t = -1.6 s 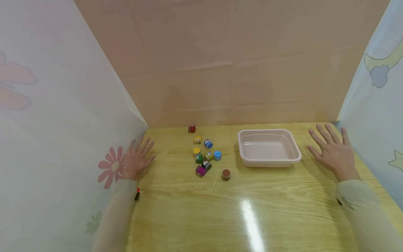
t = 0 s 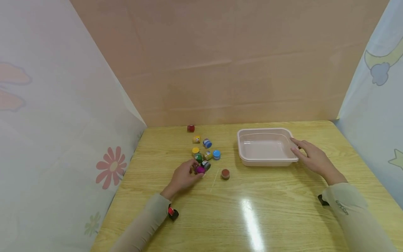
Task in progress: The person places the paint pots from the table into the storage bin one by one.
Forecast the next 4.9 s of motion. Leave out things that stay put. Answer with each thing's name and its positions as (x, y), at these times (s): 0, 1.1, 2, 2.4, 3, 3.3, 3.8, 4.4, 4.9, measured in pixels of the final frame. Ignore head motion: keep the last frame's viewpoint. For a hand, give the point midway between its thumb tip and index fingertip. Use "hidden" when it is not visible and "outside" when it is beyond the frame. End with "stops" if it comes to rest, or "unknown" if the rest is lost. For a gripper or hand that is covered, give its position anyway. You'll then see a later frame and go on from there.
purple-lidded paint pot: (200, 169) (202, 163) (206, 157) (207, 156) (214, 153) (224, 148) (247, 139) (268, 133) (271, 136)
left hand: (204, 172) (206, 165) (211, 158) (212, 157) (220, 153) (230, 148) (255, 139) (277, 133) (281, 137)

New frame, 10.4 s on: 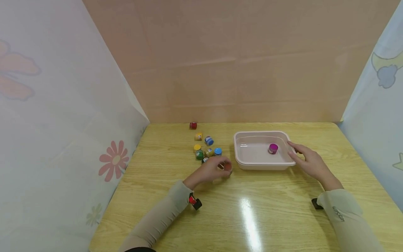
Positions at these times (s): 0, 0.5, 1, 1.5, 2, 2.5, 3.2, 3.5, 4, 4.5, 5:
brown-lidded paint pot: (227, 167) (234, 159) (247, 155) (264, 150) (274, 148) (278, 152) stops
left hand: (235, 171) (242, 162) (256, 158) (274, 153) (283, 152) (287, 158) (284, 153) (284, 152) (284, 153) (286, 153) (265, 140)

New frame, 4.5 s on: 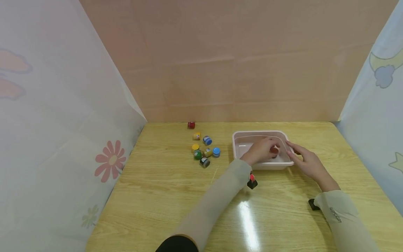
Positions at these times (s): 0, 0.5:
left hand: (284, 152) (263, 140)

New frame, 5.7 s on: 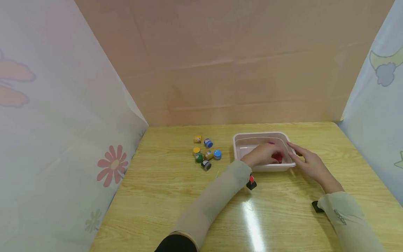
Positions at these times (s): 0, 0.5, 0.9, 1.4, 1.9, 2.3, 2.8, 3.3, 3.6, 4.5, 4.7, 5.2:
light blue paint pot: (217, 155) (217, 155) (217, 155) (217, 155) (217, 155) (217, 155) (217, 154) (217, 154) (217, 154) (219, 151) (221, 150) (225, 148)
left hand: (288, 162) (289, 164) (289, 164) (288, 158) (257, 144) (230, 145) (226, 154) (226, 157) (226, 157) (228, 154) (230, 153) (236, 151)

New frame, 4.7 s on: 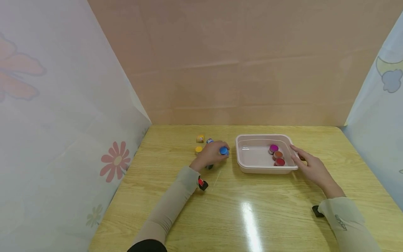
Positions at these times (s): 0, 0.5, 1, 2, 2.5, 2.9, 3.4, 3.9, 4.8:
light blue paint pot: (224, 150) (228, 149) (237, 148) (252, 149) (260, 147) (264, 148) stops
left hand: (232, 154) (238, 151) (247, 150) (263, 152) (270, 148) stops

